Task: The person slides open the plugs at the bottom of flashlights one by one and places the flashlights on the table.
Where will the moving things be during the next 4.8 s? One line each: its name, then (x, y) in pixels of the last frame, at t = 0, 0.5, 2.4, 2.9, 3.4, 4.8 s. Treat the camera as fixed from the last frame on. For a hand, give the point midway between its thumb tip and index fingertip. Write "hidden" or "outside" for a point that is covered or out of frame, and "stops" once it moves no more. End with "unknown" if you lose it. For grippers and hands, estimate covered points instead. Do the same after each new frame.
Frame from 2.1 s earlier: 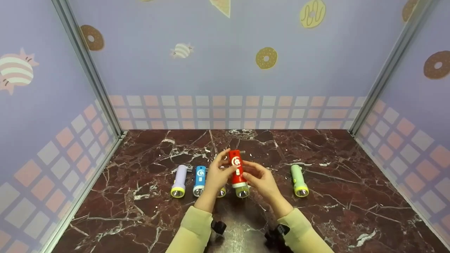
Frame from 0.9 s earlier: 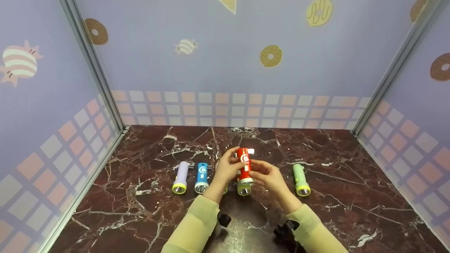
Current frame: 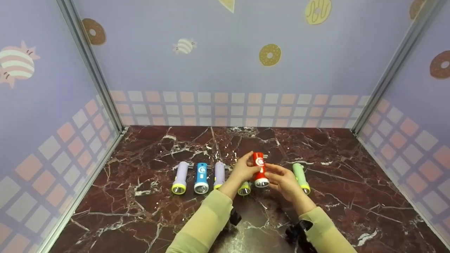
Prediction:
red flashlight: (259, 169) (262, 173) (262, 178) (263, 179) hidden (262, 176)
left hand: (254, 157) (261, 170) unknown
right hand: (262, 166) (264, 169) (263, 174) (263, 174) (271, 169) (300, 168)

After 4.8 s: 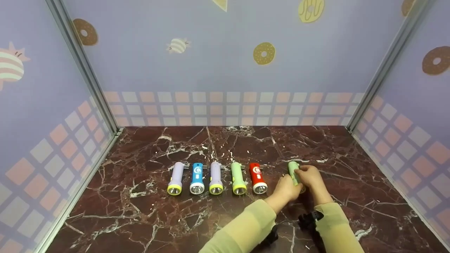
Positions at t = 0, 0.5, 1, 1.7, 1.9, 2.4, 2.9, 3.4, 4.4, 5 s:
light green flashlight: (295, 176) (294, 177) (293, 175) (287, 165) (285, 164) (276, 165) (267, 165) (262, 168) (258, 171) (255, 173)
right hand: (295, 166) (293, 168) (291, 167) (286, 157) (284, 157) (275, 156) (266, 158) (261, 160) (258, 162) (254, 165)

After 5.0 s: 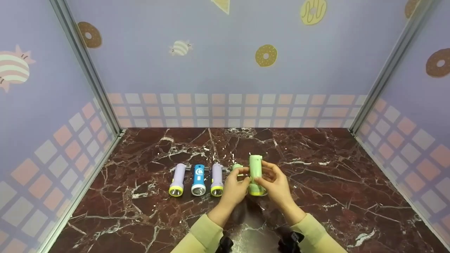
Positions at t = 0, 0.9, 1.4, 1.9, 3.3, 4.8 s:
light green flashlight: (256, 175) (248, 182) stops
right hand: (256, 167) (247, 174) stops

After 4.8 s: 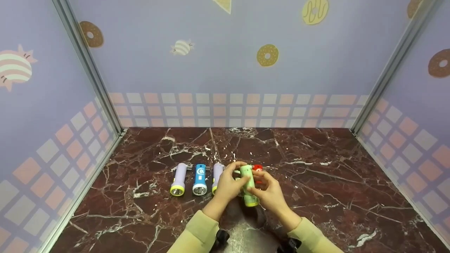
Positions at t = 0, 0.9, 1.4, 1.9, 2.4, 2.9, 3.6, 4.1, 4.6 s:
right hand: (247, 177) (247, 177) (247, 178) (246, 178) (246, 179) (247, 178) (254, 171) stops

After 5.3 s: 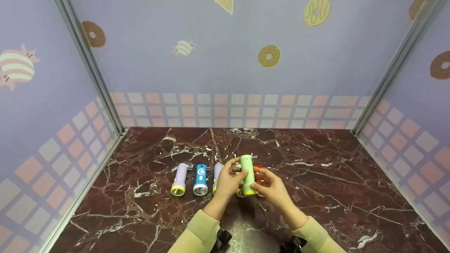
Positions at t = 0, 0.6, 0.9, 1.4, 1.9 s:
light green flashlight: (248, 175) (261, 173) (266, 170) (273, 169) (280, 170)
left hand: (242, 162) (255, 157) (260, 156) (267, 155) (273, 162)
right hand: (250, 173) (263, 169) (267, 168) (274, 167) (282, 167)

